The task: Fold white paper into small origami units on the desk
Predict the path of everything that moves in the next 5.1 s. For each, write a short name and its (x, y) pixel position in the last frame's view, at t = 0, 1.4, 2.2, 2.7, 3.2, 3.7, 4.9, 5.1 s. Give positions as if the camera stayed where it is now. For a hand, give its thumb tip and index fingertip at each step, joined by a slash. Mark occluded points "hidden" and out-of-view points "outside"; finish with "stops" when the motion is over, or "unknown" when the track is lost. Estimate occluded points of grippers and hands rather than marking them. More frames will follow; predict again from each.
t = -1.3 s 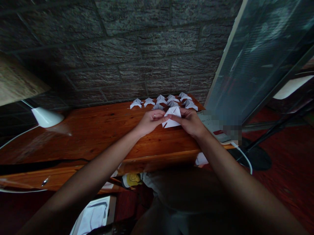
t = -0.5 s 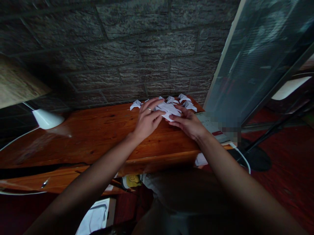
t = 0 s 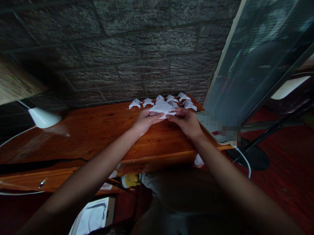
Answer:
white folded origami paper: (163, 109) (158, 107) (160, 109) (161, 108) (162, 109) (162, 109) (164, 120) (164, 118)
left hand: (166, 114)/(164, 111) (163, 113)/(162, 110) (166, 113)/(162, 113) (167, 115)/(164, 113) (166, 112)/(162, 112) (166, 116)/(162, 110) (162, 109)/(161, 109) (163, 107)/(163, 110)
right hand: (166, 116)/(169, 111) (166, 119)/(159, 118) (164, 118)/(165, 120) (163, 117)/(166, 120) (162, 118)/(164, 121) (172, 110)/(172, 110) (169, 121)/(166, 116) (169, 118)/(168, 114)

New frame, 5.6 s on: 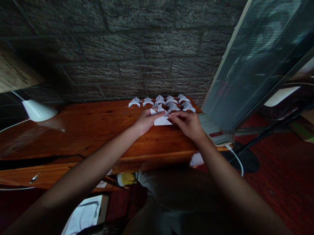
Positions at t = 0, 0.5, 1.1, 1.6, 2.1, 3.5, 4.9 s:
left hand: (166, 111)/(163, 113) (168, 114)/(164, 113) (165, 111)/(163, 111) (164, 110)/(162, 108) (170, 122)/(167, 118) (169, 115)/(168, 115) (167, 119)/(166, 114)

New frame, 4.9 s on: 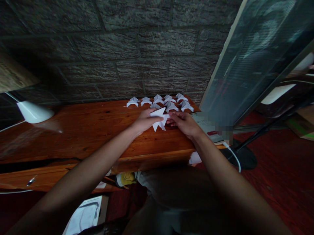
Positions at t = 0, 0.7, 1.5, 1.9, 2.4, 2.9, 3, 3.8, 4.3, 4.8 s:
white folded origami paper: (160, 119) (163, 120) (163, 126) (164, 126) (166, 124) (165, 124) stops
left hand: (165, 119)/(164, 113) (168, 122)/(167, 117) (168, 118)/(165, 123) (168, 119)/(167, 123) (169, 120)/(168, 121) (169, 122)/(169, 123) (169, 122)/(169, 122) (169, 118)/(168, 123) (170, 118)/(167, 123) (168, 121)/(167, 118)
right hand: (167, 112)/(167, 116) (166, 116)/(167, 112) (170, 124)/(166, 122) (166, 116)/(167, 120) (166, 113)/(167, 114) (167, 116)/(166, 115) (169, 117)/(168, 114) (168, 117)/(168, 118) (166, 112)/(167, 116) (167, 115)/(167, 116)

